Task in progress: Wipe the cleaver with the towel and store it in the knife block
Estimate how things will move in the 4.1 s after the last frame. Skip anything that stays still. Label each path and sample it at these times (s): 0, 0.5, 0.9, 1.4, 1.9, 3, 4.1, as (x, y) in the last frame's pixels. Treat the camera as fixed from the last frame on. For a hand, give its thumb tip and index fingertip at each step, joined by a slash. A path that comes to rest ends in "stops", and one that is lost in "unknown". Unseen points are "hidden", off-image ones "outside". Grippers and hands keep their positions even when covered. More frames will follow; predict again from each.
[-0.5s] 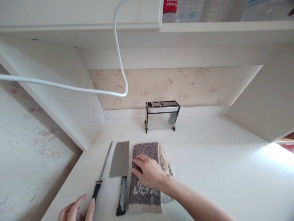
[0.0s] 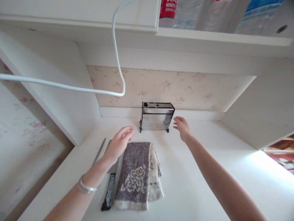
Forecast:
metal knife block with black frame: (157, 117) (156, 116) (141, 113) (128, 115) stops
left hand: (134, 130)/(134, 128) (145, 108)/(145, 105) (127, 105)/(128, 102) (111, 109)/(112, 104) (113, 134)/(113, 130) (152, 202)/(149, 219) (152, 204)/outside
right hand: (173, 118)/(174, 117) (168, 108)/(167, 108) (153, 108)/(152, 106) (136, 111)/(138, 106) (137, 155)/(138, 142) (158, 185)/(155, 181) (153, 191)/(155, 202)

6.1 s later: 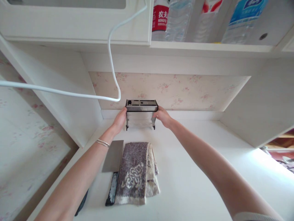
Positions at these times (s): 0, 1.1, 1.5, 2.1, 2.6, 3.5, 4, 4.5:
steel cleaver with dark handle: (113, 164) (113, 164) (113, 164) (116, 162) (129, 156) (157, 146) (150, 153) (138, 164)
purple-grey patterned towel: (136, 172) (136, 172) (136, 172) (164, 158) (177, 148) (155, 174) (173, 155) (197, 155)
metal knife block with black frame: (141, 114) (161, 116) stops
left hand: (128, 109)/(132, 107) (142, 121)/(141, 118) (109, 189)/(107, 187) (117, 179)/(114, 177) (130, 182)/(126, 177) (149, 204)/(153, 197) unknown
right hand: (154, 115)/(152, 109) (169, 126)/(170, 120) (143, 161)/(145, 156) (170, 158)/(171, 149) (176, 156)/(178, 145) (156, 176)/(155, 164) (174, 151)/(172, 149) (203, 153)/(194, 150)

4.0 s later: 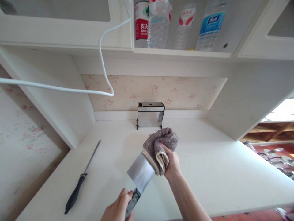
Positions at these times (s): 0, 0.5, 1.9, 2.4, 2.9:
steel cleaver with dark handle: (139, 148) (126, 157) hidden (141, 149) (141, 163)
purple-grey patterned towel: (160, 148) (180, 146) (182, 135) (147, 164) (153, 150)
right hand: (160, 144)/(160, 144) (185, 144)/(178, 143) (181, 132)/(178, 130) (149, 162)/(145, 158) (150, 145)/(149, 147)

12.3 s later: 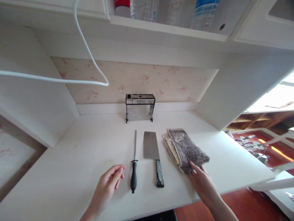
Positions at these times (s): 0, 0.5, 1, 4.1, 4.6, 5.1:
steel cleaver with dark handle: (153, 152) (153, 152) (153, 152) (150, 97) (150, 98) (150, 96)
left hand: (123, 168)/(125, 168) (127, 179)/(130, 182) (127, 179)/(130, 183) unknown
right hand: (189, 162)/(191, 157) (187, 179)/(188, 189) (152, 187)/(153, 169) (149, 87)/(153, 85) (149, 90)/(152, 88) (148, 91)/(154, 85)

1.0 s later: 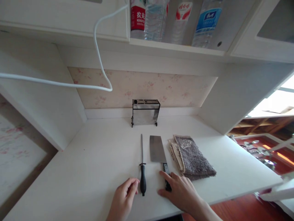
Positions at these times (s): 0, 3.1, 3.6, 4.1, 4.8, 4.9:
steel cleaver with dark handle: (159, 156) (155, 102) (155, 104) (156, 101) stops
honing steel with black handle: (142, 164) (142, 164) (142, 164) (142, 164) (139, 131) (138, 118)
right hand: (161, 190)/(161, 173) (155, 93)/(158, 92) (154, 96)/(157, 94) (155, 97)/(159, 91) (169, 139)/(168, 141) (169, 140)/(167, 142)

